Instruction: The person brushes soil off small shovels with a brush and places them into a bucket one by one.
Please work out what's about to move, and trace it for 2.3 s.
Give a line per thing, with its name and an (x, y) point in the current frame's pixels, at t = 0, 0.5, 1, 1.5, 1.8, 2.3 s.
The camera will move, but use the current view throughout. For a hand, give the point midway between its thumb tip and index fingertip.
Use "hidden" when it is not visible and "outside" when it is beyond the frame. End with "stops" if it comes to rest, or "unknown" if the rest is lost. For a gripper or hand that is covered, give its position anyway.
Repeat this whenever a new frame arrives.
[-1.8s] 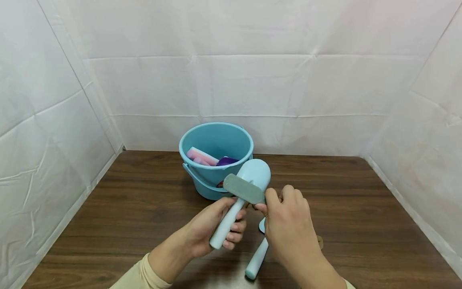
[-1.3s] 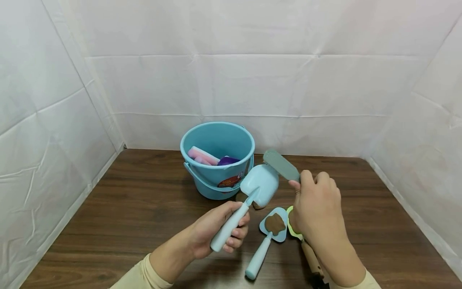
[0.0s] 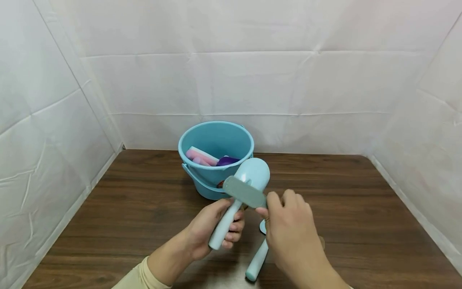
gray-green brush: hidden (286, 168) (247, 194) (293, 165) (293, 165) hidden

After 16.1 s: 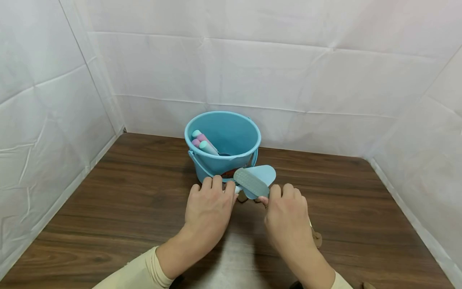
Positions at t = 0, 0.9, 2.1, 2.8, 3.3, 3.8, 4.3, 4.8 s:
gray-green brush: (256, 185) (290, 166) (278, 171) (281, 171) (257, 187) (294, 166) (271, 178) (255, 190)
light blue triangular shovel: (245, 186) (245, 189) (253, 195) (257, 197) (250, 196) (257, 196) (253, 195) (252, 196)
left hand: (233, 192) (233, 194) (250, 202) stops
right hand: (269, 198) (300, 184) (288, 189) (290, 187) (272, 200) (300, 182) (283, 193) (271, 201)

